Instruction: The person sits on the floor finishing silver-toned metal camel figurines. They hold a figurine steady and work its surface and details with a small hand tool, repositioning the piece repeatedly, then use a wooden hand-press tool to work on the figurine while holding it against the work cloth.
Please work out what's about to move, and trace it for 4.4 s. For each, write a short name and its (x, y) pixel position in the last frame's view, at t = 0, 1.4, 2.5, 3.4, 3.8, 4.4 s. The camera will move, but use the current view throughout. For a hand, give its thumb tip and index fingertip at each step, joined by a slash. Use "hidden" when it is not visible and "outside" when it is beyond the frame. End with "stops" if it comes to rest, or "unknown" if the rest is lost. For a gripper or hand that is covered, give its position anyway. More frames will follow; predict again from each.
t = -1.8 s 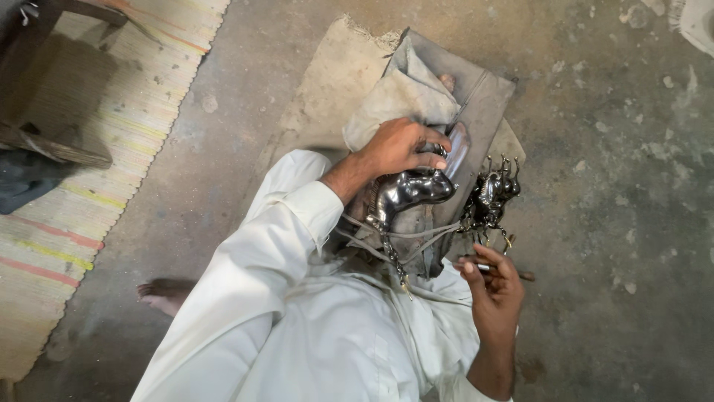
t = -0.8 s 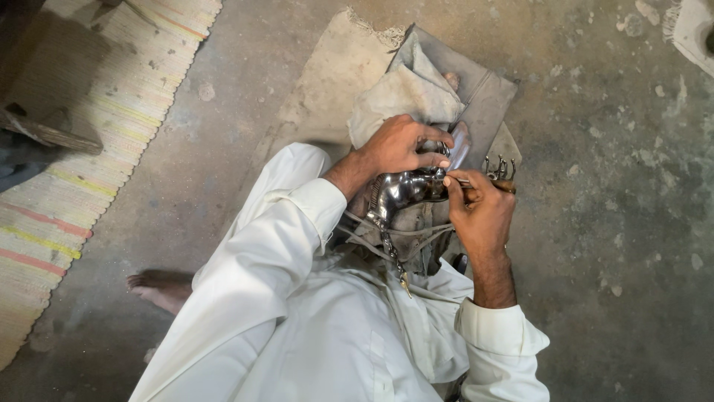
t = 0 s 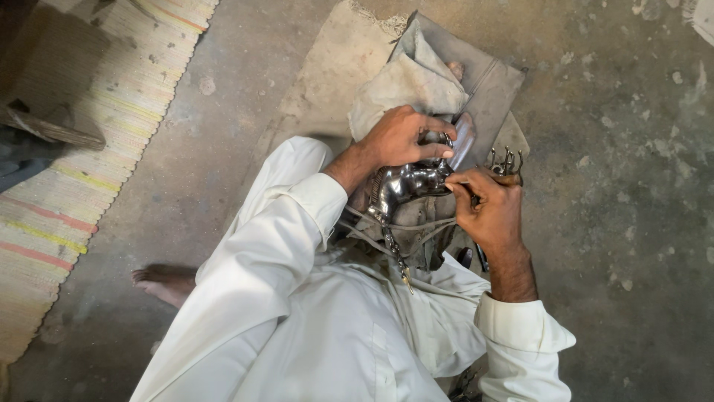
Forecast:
small wooden-handled hand tool: (484, 179) (481, 185) (456, 179) (458, 180) (461, 183) (471, 188)
right hand: (452, 183)/(453, 180) (449, 186)/(450, 180) (421, 177)/(425, 169) (425, 184)/(425, 176) (428, 197)/(427, 189) (433, 186)/(435, 178)

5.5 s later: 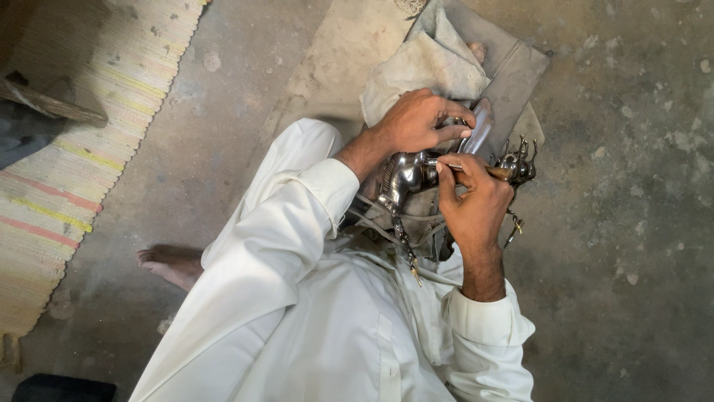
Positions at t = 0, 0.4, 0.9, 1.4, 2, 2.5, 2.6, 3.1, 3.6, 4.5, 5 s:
small wooden-handled hand tool: (474, 169) (474, 168) (473, 170) (473, 176) (491, 226) (429, 262) (436, 263) (479, 256) (511, 256) (495, 241) (486, 221)
grey cord: (415, 218) (415, 218) (415, 218) (415, 218) (415, 218) (415, 218) (415, 218) (415, 218) (415, 218) (420, 239) (409, 238)
left hand: (467, 135)/(473, 123) (468, 136)/(472, 124) (468, 137)/(472, 123) (471, 137)/(472, 124) (471, 137)/(474, 124) (469, 136)/(472, 122) (467, 132)/(471, 121) (417, 113)/(419, 102) (407, 121)/(409, 112) (386, 232)/(386, 197) (383, 239)/(386, 227)
right hand: (440, 166)/(444, 160) (440, 165)/(444, 157) (441, 171)/(443, 164) (442, 179)/(442, 174) (457, 223)/(455, 223) (396, 268)/(401, 256) (402, 264)/(407, 255) (455, 249)/(461, 243) (478, 245)/(485, 238) (488, 238)/(492, 223) (449, 221)/(465, 219)

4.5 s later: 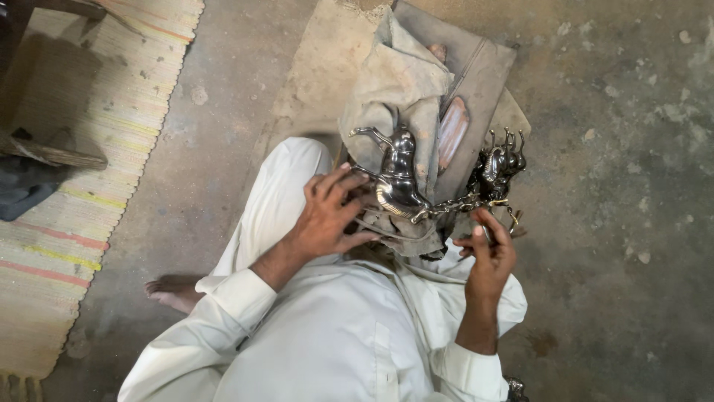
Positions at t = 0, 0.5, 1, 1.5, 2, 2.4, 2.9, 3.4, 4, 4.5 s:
small wooden-handled hand tool: (486, 232) (474, 214) (468, 218) (533, 245) (504, 190) (477, 212) (475, 216) (474, 216) (471, 219) (464, 222)
grey cord: (385, 232) (379, 235) (348, 236) (445, 240) (425, 229) (376, 217) (370, 214) (352, 200) (365, 207) (362, 209)
left hand: (374, 236)/(369, 201) (373, 244)/(375, 231) (413, 310)/(398, 297) (414, 237)/(403, 231) (393, 246)/(392, 241) (344, 210)/(338, 205) (335, 185)/(320, 185) (331, 117)/(322, 143) (384, 110)/(367, 120) (356, 130)/(355, 116)
right hand: (478, 230)/(482, 215) (437, 219)/(454, 214) (434, 215)/(445, 217) (499, 244)/(497, 248) (528, 194)/(475, 193) (457, 211)/(446, 206) (458, 210)/(443, 212) (459, 210)/(444, 213) (459, 213)/(443, 216) (455, 219)/(444, 215)

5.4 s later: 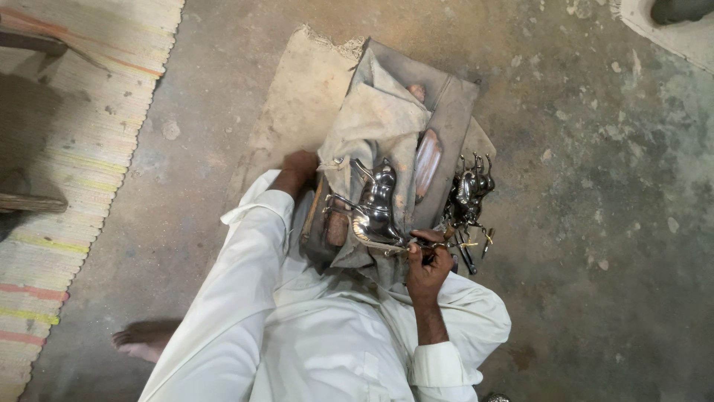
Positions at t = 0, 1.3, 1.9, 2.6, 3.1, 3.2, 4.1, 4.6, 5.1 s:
small wooden-handled hand tool: (432, 245) (432, 246) (433, 246) (431, 247) (457, 260) (462, 268) (385, 288) (332, 246) (340, 231)
grey cord: (358, 232) (359, 237) (359, 236) (356, 239) (359, 238) (360, 239) (374, 246) stops
left hand: (326, 170)/(323, 162) (345, 195)/(343, 183) (360, 166)/(365, 146) (346, 155)/(362, 167) (352, 165)/(355, 157) (350, 164)/(348, 150) (354, 260)/(366, 260) (340, 252)/(344, 240) (348, 239)/(349, 224)
right hand: (412, 235)/(414, 227) (415, 240)/(417, 233) (415, 238)/(416, 232) (414, 243)/(416, 232) (460, 254)/(451, 243) (473, 262)/(454, 252) (431, 290)/(424, 294) (453, 251)/(470, 249) (465, 246)/(465, 241)

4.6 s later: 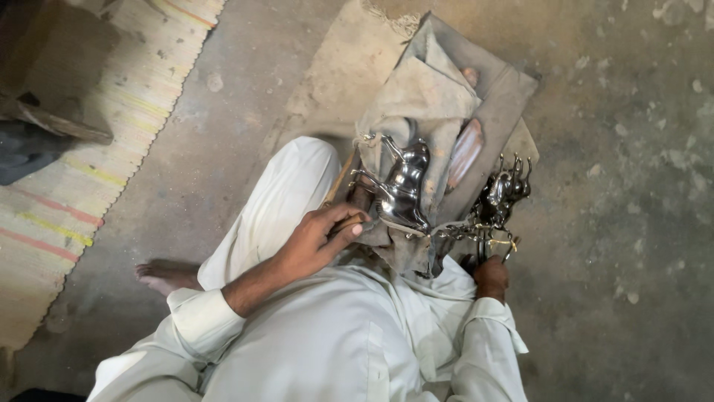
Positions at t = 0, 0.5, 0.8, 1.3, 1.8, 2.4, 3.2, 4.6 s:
small wooden-handled hand tool: (353, 221) (363, 207) (374, 194) (391, 175) (392, 178) hidden hidden hidden
two-pronged metal tool: (482, 246) (490, 255) (545, 273) (466, 227) (438, 189) (405, 174) (386, 163) hidden
left hand: (360, 228)/(365, 218) (370, 216)/(373, 202) (382, 193)/(379, 173) (412, 185)/(394, 172) (412, 186)/(388, 180) (414, 183)/(389, 178) (416, 186)/(391, 181) (404, 175)/(391, 180)
right hand: (472, 252)/(491, 253) (486, 248)/(487, 244) (557, 260)/(533, 255) (462, 213)/(471, 188) (445, 198)/(454, 176) (451, 186)/(429, 169) (444, 174)/(431, 168) (446, 207)/(441, 199)

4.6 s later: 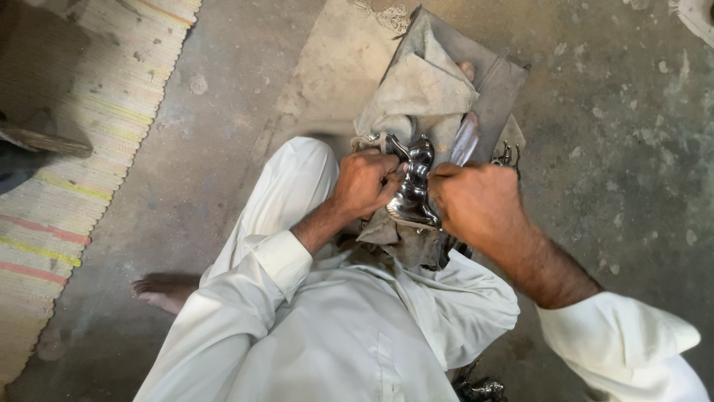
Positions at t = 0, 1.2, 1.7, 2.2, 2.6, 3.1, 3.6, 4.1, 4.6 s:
silver metal animal figurine with chain: (414, 184) (406, 215) (408, 188) stops
two-pronged metal tool: hidden hidden (460, 164) (456, 157) (444, 149) (421, 146) (420, 151) stops
left hand: (401, 171)/(387, 177) (390, 178)/(390, 174) (407, 177)/(402, 144) (409, 179)/(419, 145) (408, 177)/(418, 146) (397, 178)/(412, 148) (390, 180)/(406, 153) (389, 182)/(407, 154) (388, 178)/(402, 145)
right hand: (445, 201)/(441, 193) (426, 190)/(427, 184) (459, 178)/(459, 149) (454, 174)/(451, 149) (456, 161)/(446, 147) (441, 136)/(427, 134) (433, 137)/(423, 141) (439, 136)/(423, 140) (447, 154)/(438, 139)

